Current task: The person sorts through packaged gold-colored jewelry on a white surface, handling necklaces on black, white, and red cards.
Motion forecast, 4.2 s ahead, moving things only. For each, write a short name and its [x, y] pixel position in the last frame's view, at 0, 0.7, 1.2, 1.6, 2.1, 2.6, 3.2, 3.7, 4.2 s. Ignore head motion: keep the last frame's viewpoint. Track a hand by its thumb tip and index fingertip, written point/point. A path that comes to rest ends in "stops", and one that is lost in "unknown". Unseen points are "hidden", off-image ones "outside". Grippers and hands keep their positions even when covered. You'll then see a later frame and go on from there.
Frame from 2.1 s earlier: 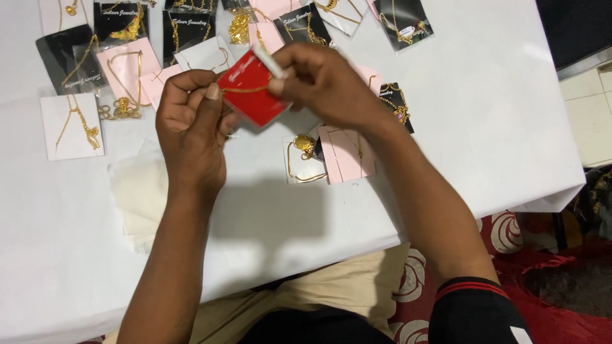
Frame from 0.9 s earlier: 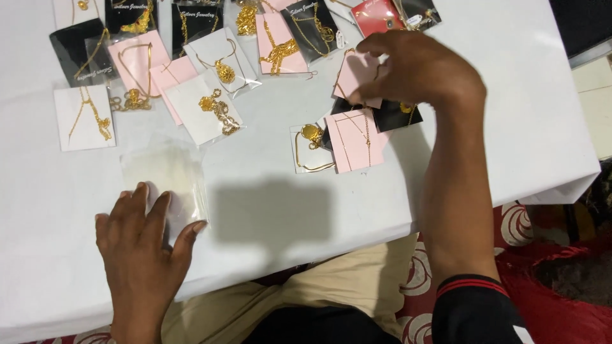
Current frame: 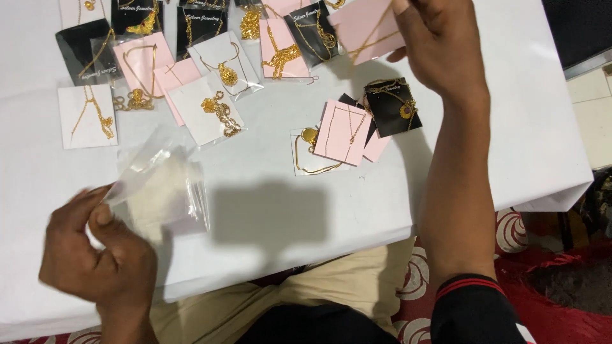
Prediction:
pink card with gold pendant necklace: [368, 29] [298, 57] [282, 81] [227, 41] [205, 38] [248, 67] [253, 79] [264, 62] [289, 35]
clear plastic sleeve: [155, 172] [270, 124] [272, 155] [239, 147] [225, 149] [248, 166] [261, 156] [262, 133] [253, 127]
left hand: [96, 209]/[103, 190] [247, 95]/[253, 79] [271, 102]/[255, 126] [226, 78]/[219, 103] [214, 77]/[201, 111] [246, 100]/[250, 115] [252, 101]/[254, 96] [248, 96]/[241, 87] [209, 76]/[217, 91]
right hand: outside/[384, 3] [302, 19]/[301, 34] [280, 40]/[268, 17] [252, 97]/[241, 103] [253, 98]/[259, 96] [262, 66]/[258, 57] [246, 88]/[243, 72] [261, 68]/[257, 34] [282, 36]/[288, 3]

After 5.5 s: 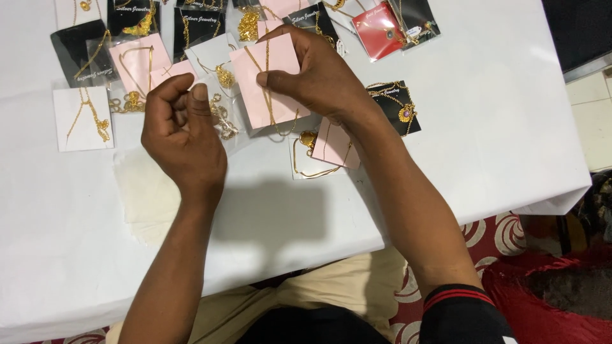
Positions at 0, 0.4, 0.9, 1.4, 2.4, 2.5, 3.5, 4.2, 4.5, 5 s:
pink card with gold pendant necklace: [269, 81] [275, 90] [279, 77] [299, 40] [289, 43] [289, 45] [283, 48] [285, 49] [289, 51] [291, 49]
clear plastic sleeve: [239, 119] [252, 124] [260, 131] [271, 122] [273, 124] [273, 127] stops
left hand: [199, 86]/[191, 80] [262, 117]/[230, 80] [260, 121]/[241, 90] [267, 126]/[256, 123] [270, 125]/[254, 123] [273, 126]/[256, 123] [283, 132]/[262, 110] [276, 126]/[250, 110] [278, 127]/[255, 109] [277, 123]/[257, 106]
right hand: [258, 77]/[252, 50] [271, 92]/[268, 73] [276, 78]/[277, 58] [297, 16]/[321, 20] [283, 25]/[308, 27] [284, 24]/[302, 20] [279, 29]/[319, 36] [276, 35]/[293, 33] [278, 37]/[288, 35] [282, 39]/[290, 36]

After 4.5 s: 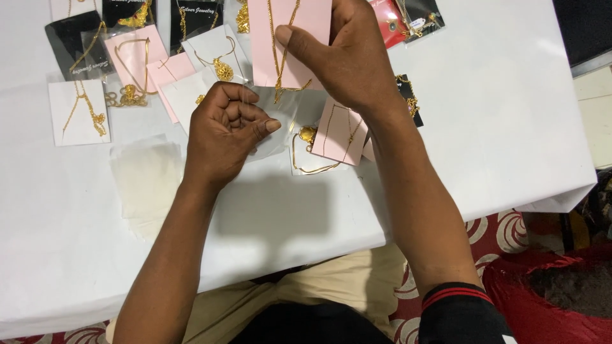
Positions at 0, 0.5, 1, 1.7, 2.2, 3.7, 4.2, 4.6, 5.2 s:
pink card with gold pendant necklace: [289, 43] [291, 42] [289, 45] [286, 49] [287, 50] [274, 71] [260, 68] [231, 53] [234, 56]
clear plastic sleeve: [274, 122] [275, 123] [274, 131] [270, 133] [270, 132] [273, 137] [265, 134] [257, 129] [261, 132]
left hand: [278, 122]/[254, 104] [277, 118]/[257, 101] [260, 103]/[256, 113] [268, 110]/[250, 116] [268, 109]/[249, 121] [274, 116]/[263, 126] [262, 106]/[257, 112] [239, 91]/[230, 107] [245, 95]/[237, 110]
right hand: [277, 28]/[288, 26] [281, 31]/[290, 27] [278, 37]/[290, 28] [276, 39]/[287, 31] [277, 43]/[286, 35] [266, 73]/[268, 50] [260, 77]/[268, 90] [279, 112]/[246, 1] [261, 74]/[246, 1]

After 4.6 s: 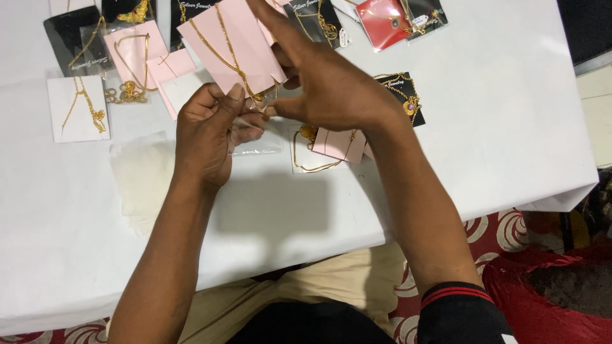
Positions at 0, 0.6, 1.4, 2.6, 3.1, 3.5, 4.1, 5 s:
pink card with gold pendant necklace: [232, 50] [235, 52] [236, 67] [240, 68] [244, 73] [245, 67] [231, 64] [221, 64]
left hand: [240, 88]/[231, 104] [246, 91]/[238, 107] [253, 97]/[240, 86] [228, 82]/[225, 115] [246, 94]/[237, 85] [247, 97]/[243, 85] [243, 94]/[235, 77] [240, 93]/[235, 70]
right hand: [281, 109]/outside [262, 70]/outside [257, 88]/[261, 68] [253, 79]/[273, 65] [252, 84]/[269, 91] [265, 85]/[290, 89] [249, 79]/[267, 83] [252, 71]/[267, 87]

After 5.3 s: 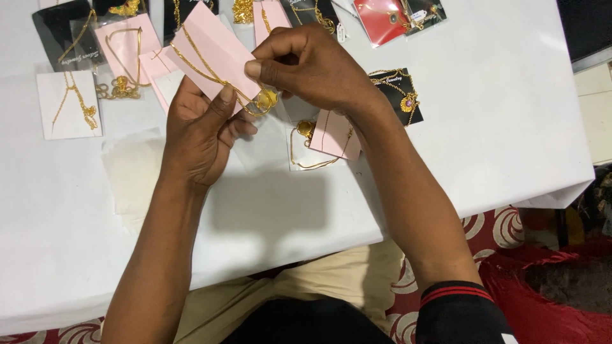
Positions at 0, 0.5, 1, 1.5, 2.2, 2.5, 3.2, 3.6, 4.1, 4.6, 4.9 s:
pink card with gold pendant necklace: [214, 59] [215, 58] [225, 67] [225, 71] [231, 74] [240, 83] [264, 80] [256, 79] [253, 79] [245, 77] [246, 69]
clear plastic sleeve: [255, 132] [257, 132] [252, 132] [258, 135] [257, 140] [256, 150] [261, 153] [262, 160] [262, 165] [261, 160] [259, 149]
left hand: [233, 89]/[228, 60] [232, 86]/[225, 63] [235, 87]/[233, 65] [235, 88]/[235, 64] [239, 90]/[241, 77] [247, 96]/[251, 80] [272, 124]/[262, 77] [275, 131]/[264, 73] [274, 131]/[262, 77] [270, 122]/[259, 78] [267, 115]/[252, 70]
right hand: [245, 67]/[257, 81] [257, 65]/[250, 82] [268, 139]/[241, 71] [256, 94]/[260, 94] [264, 78]/[262, 84] [269, 83]/[259, 52] [274, 77]/[254, 36] [263, 74]/[245, 31] [259, 73]/[241, 29] [257, 69]/[238, 24] [258, 71]/[240, 20]

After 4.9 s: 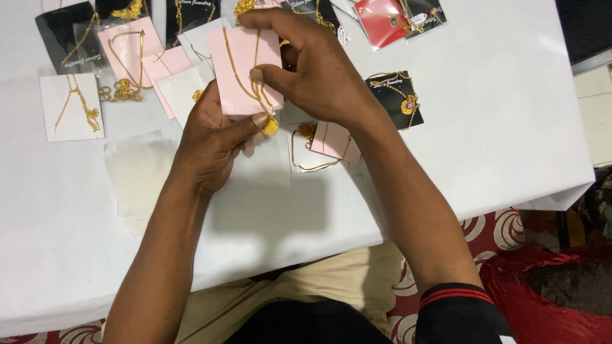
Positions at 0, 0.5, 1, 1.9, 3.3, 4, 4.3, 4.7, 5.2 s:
pink card with gold pendant necklace: [247, 72] [243, 71] [239, 71] [232, 69] [258, 80] [250, 94] [253, 85] [242, 87] [247, 93]
clear plastic sleeve: [260, 151] [257, 147] [258, 142] [253, 143] [255, 138] [250, 121] [252, 108] [244, 108] [245, 107]
left hand: [268, 117]/[253, 72] [264, 113]/[247, 72] [262, 108]/[239, 72] [257, 104]/[234, 70] [256, 109]/[229, 61] [235, 90]/[207, 57] [234, 90]/[234, 75] [220, 84]/[226, 83] [228, 85]/[219, 79]
right hand: [259, 73]/[242, 23] [267, 81]/[245, 26] [274, 95]/[237, 27] [262, 86]/[237, 31] [277, 60]/[263, 41] [260, 82]/[261, 62] [261, 55]/[265, 54] [280, 15]/[250, 28] [254, 64]/[272, 71]

